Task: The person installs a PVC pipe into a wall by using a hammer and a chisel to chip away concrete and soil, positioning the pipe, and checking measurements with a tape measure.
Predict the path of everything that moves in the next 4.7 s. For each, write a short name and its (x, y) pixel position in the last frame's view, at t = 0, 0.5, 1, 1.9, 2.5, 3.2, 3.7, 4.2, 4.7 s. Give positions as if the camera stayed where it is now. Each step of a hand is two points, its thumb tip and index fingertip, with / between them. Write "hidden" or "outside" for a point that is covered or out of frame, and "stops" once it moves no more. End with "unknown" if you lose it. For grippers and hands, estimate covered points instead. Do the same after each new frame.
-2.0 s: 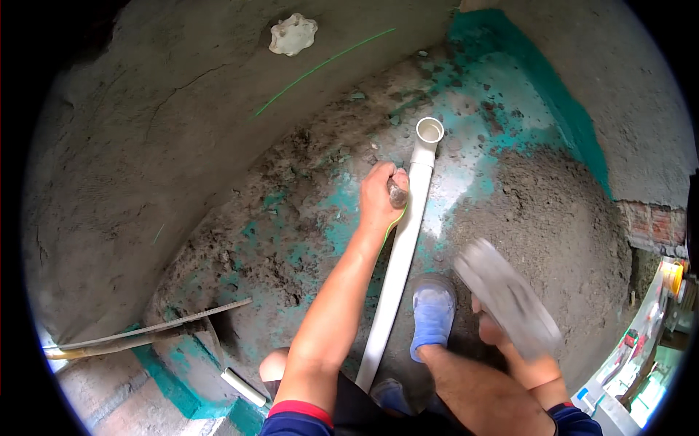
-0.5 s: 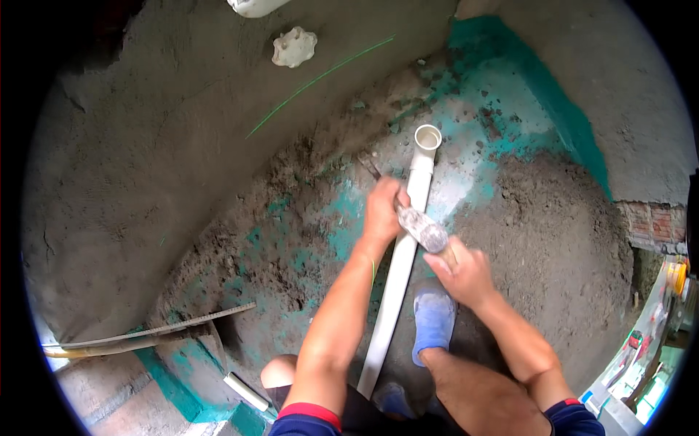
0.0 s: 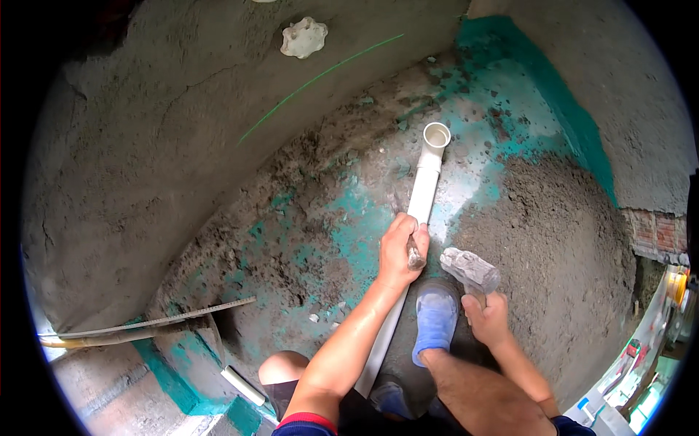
wooden-handled sledge hammer: (475, 286) (467, 247) (494, 282) (514, 290) (469, 295) (467, 351) (451, 321) (508, 371) (447, 266)
steel chisel: (407, 238) (417, 197) (414, 217) (402, 208) (394, 232) (396, 228) (394, 235) (404, 218) (387, 217)
left hand: (423, 224)/(414, 233) (427, 189)/(419, 198) (431, 210)/(423, 217) (420, 197)/(411, 207) (410, 223)/(403, 232) (405, 216)/(397, 226) (411, 230)/(402, 239) (417, 207)/(408, 218) (412, 214)/(406, 220)
right hand: (462, 299)/(467, 288) (456, 277)/(471, 266) (483, 301)/(483, 291) (483, 305)/(481, 284) (454, 308)/(466, 290) (451, 322)/(461, 314) (452, 333)/(460, 317) (471, 336)/(480, 326) (448, 290)/(461, 276)

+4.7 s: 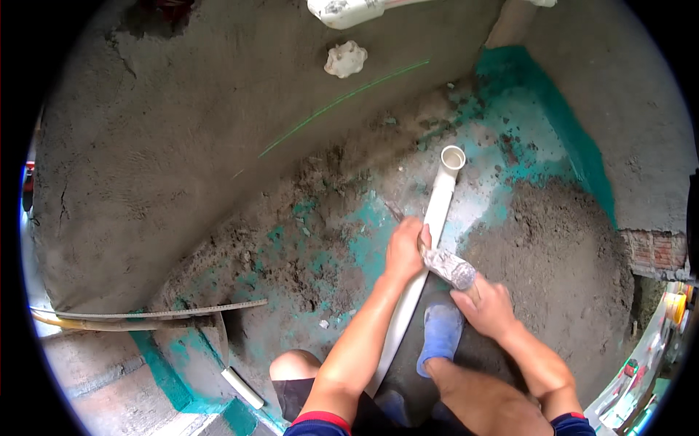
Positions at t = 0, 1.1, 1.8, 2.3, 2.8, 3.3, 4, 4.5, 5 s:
wooden-handled sledge hammer: (460, 278) (464, 306) (454, 331) (456, 303) (448, 294) (460, 327) (442, 274) (444, 330) (419, 339)
steel chisel: (407, 229) (414, 243) (415, 239) (411, 229) (410, 228) (412, 228) (405, 218) (395, 253) (393, 238)
left hand: (431, 228)/(425, 234) (429, 231)/(418, 238) (427, 230)/(418, 233) (424, 226)/(415, 229) (420, 218)/(412, 221) (419, 216)/(416, 219) (418, 221)/(411, 223) (408, 250)/(402, 253) (408, 245)/(400, 246)
right hand: (460, 300)/(473, 288) (462, 319)/(473, 306) (452, 333)/(468, 316) (449, 320)/(467, 306) (446, 310)/(462, 293) (450, 318)/(467, 303) (440, 303)/(458, 285) (445, 344)/(460, 325) (430, 352)/(442, 332)

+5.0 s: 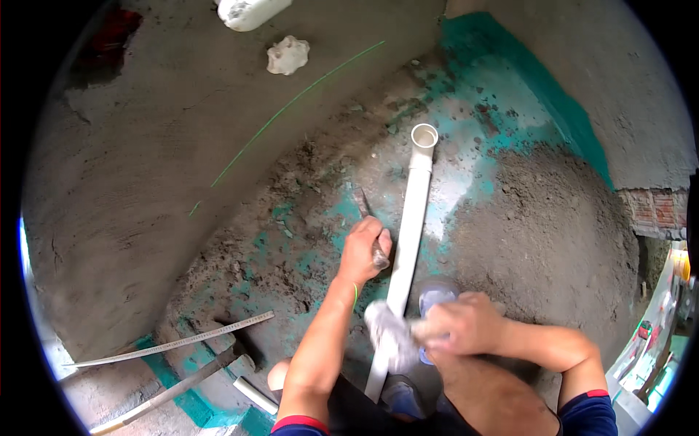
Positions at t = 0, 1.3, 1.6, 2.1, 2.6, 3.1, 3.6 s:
wooden-handled sledge hammer: (411, 332) (428, 325) (409, 275) (418, 358) (424, 331) (508, 208) (508, 208)
steel chisel: (371, 231) (373, 242) (372, 224) (374, 241) (371, 249) (439, 255) (462, 241)
left hand: (388, 236)/(379, 238) (388, 237)/(384, 242) (388, 231)/(381, 234) (389, 232)/(383, 237) (388, 244)/(381, 251) (448, 294)/(454, 280) (400, 259)/(380, 242)
right hand: (423, 344)/(432, 323) (438, 343)/(452, 318) (421, 302)/(430, 280) (429, 360)/(445, 330) (437, 337)/(444, 313) (472, 241)/(469, 234) (455, 248)/(459, 253)

